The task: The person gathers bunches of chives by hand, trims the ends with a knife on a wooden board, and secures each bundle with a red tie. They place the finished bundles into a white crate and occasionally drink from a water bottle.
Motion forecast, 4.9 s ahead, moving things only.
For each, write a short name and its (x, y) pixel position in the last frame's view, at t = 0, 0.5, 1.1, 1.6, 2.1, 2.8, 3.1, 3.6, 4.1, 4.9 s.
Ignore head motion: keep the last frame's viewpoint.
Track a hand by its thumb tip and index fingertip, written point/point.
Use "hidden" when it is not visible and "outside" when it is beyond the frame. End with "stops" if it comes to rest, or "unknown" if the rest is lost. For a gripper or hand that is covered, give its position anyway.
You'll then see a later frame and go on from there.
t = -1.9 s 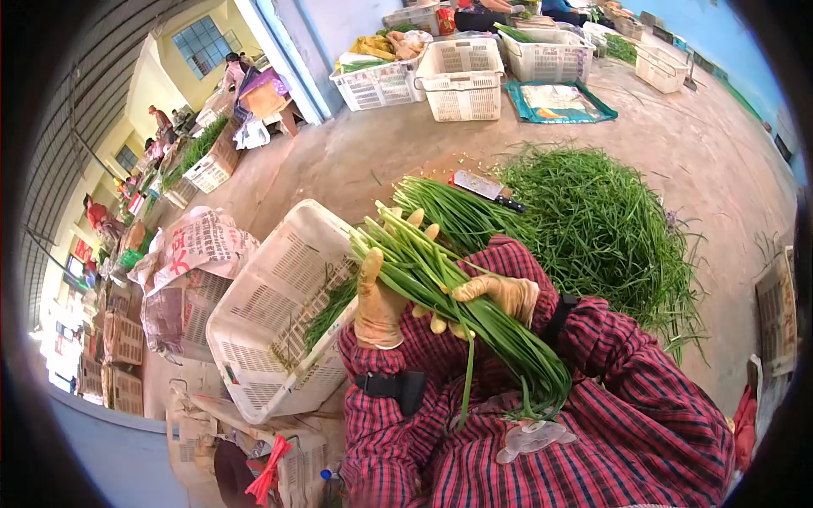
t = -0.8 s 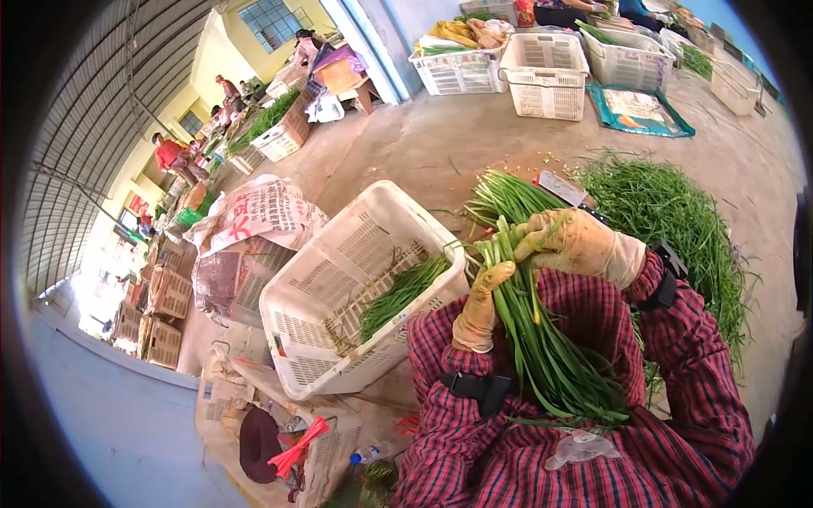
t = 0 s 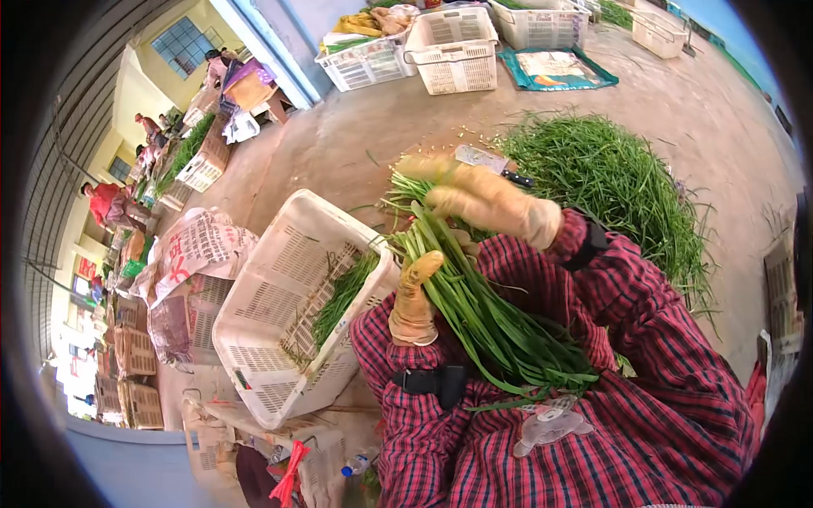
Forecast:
bunch of green chives: (483, 311) (477, 317) (404, 274) (353, 220) (378, 229) (362, 219) (353, 223) (351, 231) (359, 229) (373, 227)
left hand: (433, 259)/(446, 225) (452, 277)/(465, 258) (349, 245)/(360, 246) (276, 233)/(270, 230) (345, 209)/(343, 206) (339, 206)/(330, 203) (326, 210)/(316, 207) (315, 216)/(314, 213) (314, 221)/(312, 214) (306, 223)/(322, 228)
right hand: (434, 204)/(411, 183) (417, 269)/(397, 253) (410, 306)/(388, 228) (422, 201)/(402, 168) (373, 215)/(367, 211) (365, 236)/(350, 199) (367, 252)/(346, 200) (371, 257)/(346, 201) (370, 244)/(355, 220) (386, 237)/(368, 210)

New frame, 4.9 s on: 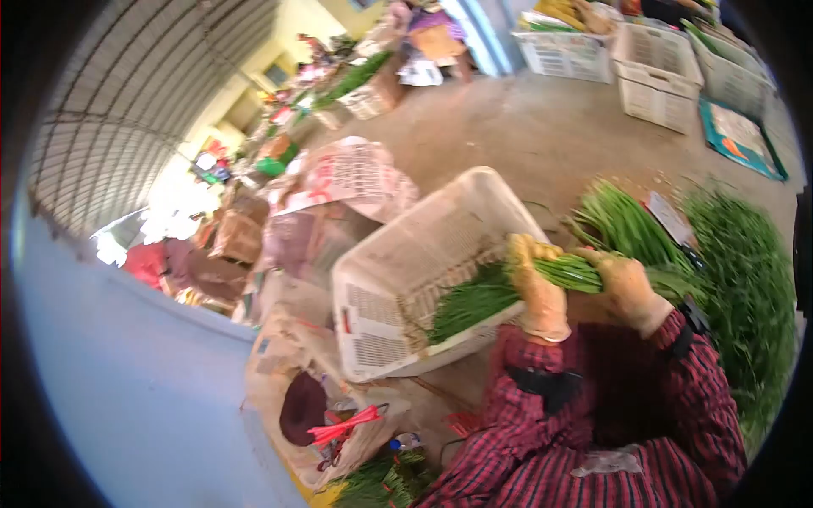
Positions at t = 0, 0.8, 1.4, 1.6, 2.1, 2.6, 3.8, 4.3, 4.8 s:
bunch of green chives: (578, 273) (638, 231) (636, 222) (637, 223) (634, 222) (641, 222) (644, 239) (641, 241) (658, 207)
red tie: hidden (589, 248) (589, 248) (589, 248) (593, 246) (645, 197) (613, 221) (611, 227) (613, 197)
left hand: (513, 237)/(528, 250) (608, 255)/(600, 254) (623, 251)/(617, 240) (595, 253)/(582, 237) (591, 248)/(587, 240) (616, 206)/(618, 207) (616, 219)/(614, 220) (609, 226)/(601, 222) (620, 235)/(621, 226)
right hand: (582, 286)/(577, 249) (637, 218)/(644, 201) (619, 237)/(639, 199) (620, 238)/(640, 200) (620, 235)/(639, 198) (622, 239)/(634, 203) (623, 212)/(620, 208) (620, 214)/(619, 212) (616, 218)/(613, 214)

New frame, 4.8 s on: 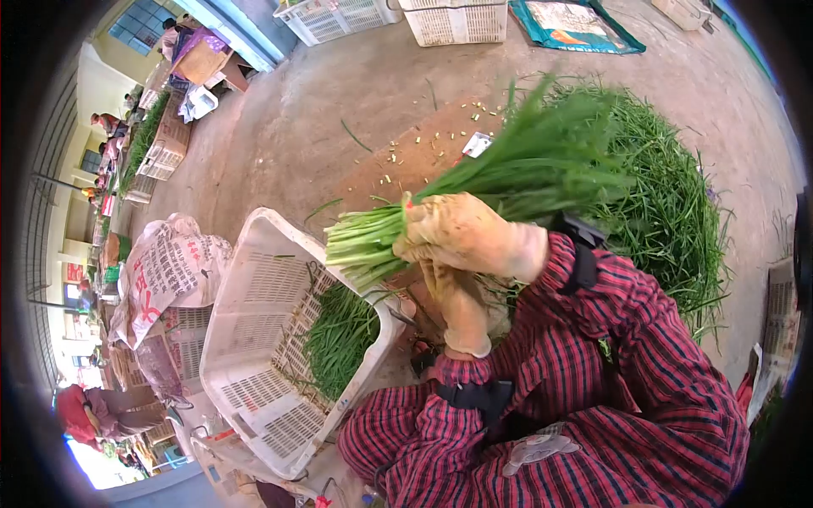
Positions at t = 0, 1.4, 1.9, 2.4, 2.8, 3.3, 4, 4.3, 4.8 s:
bunch of green chives: (483, 190) (439, 141) (494, 174) (493, 188) (496, 182) (494, 177) (497, 182) (484, 180) (482, 182)
red tie: (408, 201) hidden (444, 232) (443, 238) (444, 234) (436, 234) (437, 229) stops
left hand: (437, 255)/(437, 232) (451, 210)/(428, 184) (437, 249)/(413, 199) (436, 245)/(431, 220) (457, 237)/(443, 210) (448, 235)/(437, 210) (448, 227)/(437, 217) (447, 227)/(438, 221) (442, 226)/(438, 222)
right hand: (416, 255)/(410, 248) (425, 227)/(422, 214) (436, 218)/(434, 212) (424, 227)/(423, 221) (436, 226)/(427, 221) (441, 231)/(436, 228) (432, 214)/(433, 211) stops

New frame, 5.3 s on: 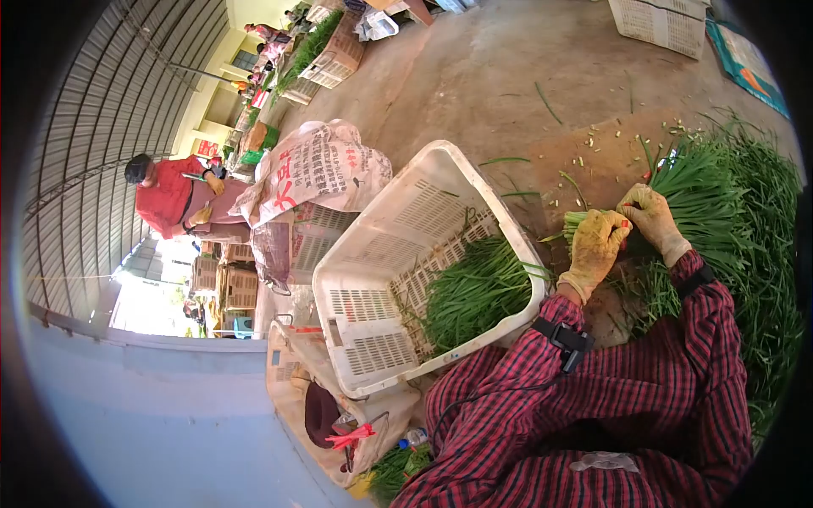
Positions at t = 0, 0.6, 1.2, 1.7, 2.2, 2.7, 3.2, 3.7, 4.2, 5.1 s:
bunch of green chives: (673, 210) (674, 213) (676, 209) (675, 211) (676, 207) (672, 234) (703, 283) (649, 381) (638, 288) (642, 265)
red tie: (622, 225) (614, 210) (626, 220) (620, 249) (629, 242) (763, 247) (727, 260) (671, 362) (653, 251) hidden
cleaver with black handle: (669, 159) (669, 159) (669, 159) (669, 159) (669, 159) (669, 159) (669, 159) (669, 159) (669, 159) (698, 187)
left hand: (628, 229)/(623, 225) (621, 215)/(612, 214) (617, 234)/(617, 204) (614, 233)/(605, 198) (612, 230)/(595, 193) (661, 458)/(686, 429) (591, 291)/(600, 258) (665, 388)/(676, 307) (667, 280)/(635, 229) (673, 243)/(657, 189)
right hand: (624, 210)/(626, 208) (632, 231)/(634, 231) (626, 228)/(630, 215) (628, 227)/(623, 221) (637, 227)/(639, 222) (764, 205)/(767, 205) (748, 253)/(747, 245) (678, 329)/(680, 330) (669, 271)/(655, 298) (705, 225)/(707, 207)

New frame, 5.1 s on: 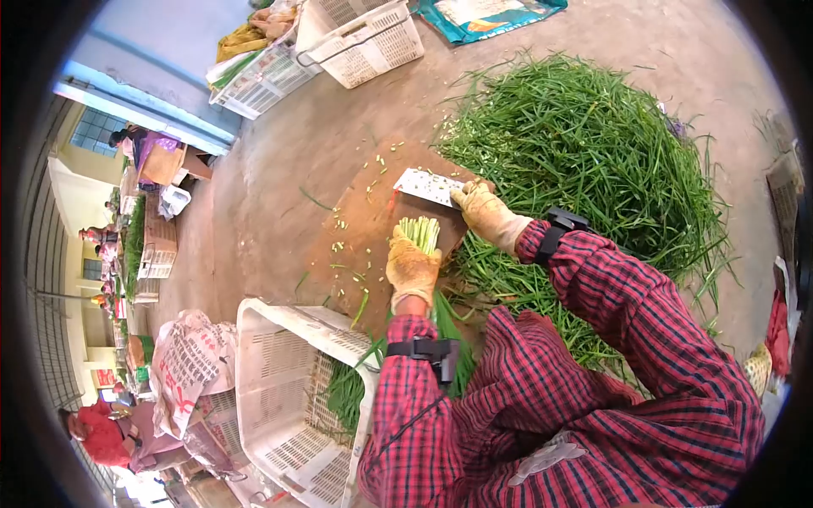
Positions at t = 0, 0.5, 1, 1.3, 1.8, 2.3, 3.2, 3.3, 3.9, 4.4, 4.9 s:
bunch of green chives: (426, 292) (426, 300) (424, 297) (424, 302) (423, 304) (408, 382) (429, 347) (429, 332) (418, 325) stops
red tie: hidden hidden hidden hidden (428, 287) (428, 304) (429, 342) (427, 325) (415, 305) stops
cleaver with black handle: (434, 188) (421, 217) (414, 220) (400, 220) (418, 200) (435, 221) (432, 213) (431, 209) (426, 243) (417, 248) (420, 220)
left hand: (440, 252)/(395, 226) (429, 253)/(404, 233) (430, 253)/(407, 237) (428, 253)/(410, 233) (431, 256)/(404, 235) (428, 367)/(358, 345) (439, 309)/(404, 278) (437, 293)/(407, 264) (426, 277)/(403, 264) stops
right hand: (463, 210)/(455, 195) (462, 232)/(452, 220) (460, 235)/(450, 226) (441, 239)/(426, 221) (455, 213)/(441, 196) (425, 276)/(417, 265) (481, 238)/(464, 210) (483, 228)/(463, 206) (461, 255)/(451, 247) (451, 264)/(447, 255) (452, 240)/(445, 222)

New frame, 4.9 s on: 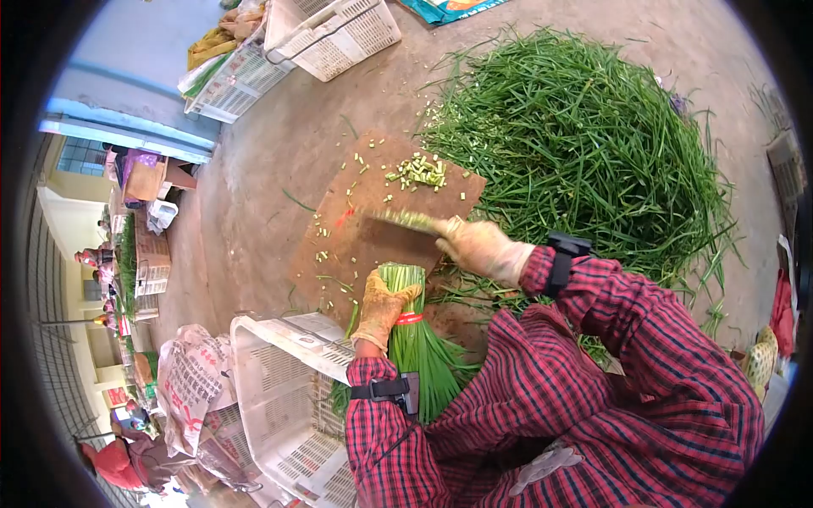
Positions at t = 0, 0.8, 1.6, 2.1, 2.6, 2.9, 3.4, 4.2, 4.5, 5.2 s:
bunch of green chives: (415, 340) (377, 506) (318, 482) (326, 487) outside (331, 505) (338, 499) outside (340, 496) (302, 477)
red tie: (409, 319) (410, 495) (457, 503) (447, 500) outside outside outside outside outside (386, 500)
cleaver with black handle: (404, 229) (429, 199) stops
left hand: (418, 289)/(387, 272) (471, 500)/outside (384, 481)/(363, 459) (343, 501)/(341, 472) outside/(338, 500) (361, 507)/(350, 488) (369, 504)/(346, 489) outside/(333, 490) outside/(331, 490) (398, 506)/(384, 475)
right hand: (441, 248)/(432, 227) (420, 424)/(409, 410) outside/(321, 464) (361, 503)/(338, 444) outside outside/(347, 506) outside outside/(358, 493) (383, 504)/(365, 474) (340, 490)/(327, 443)

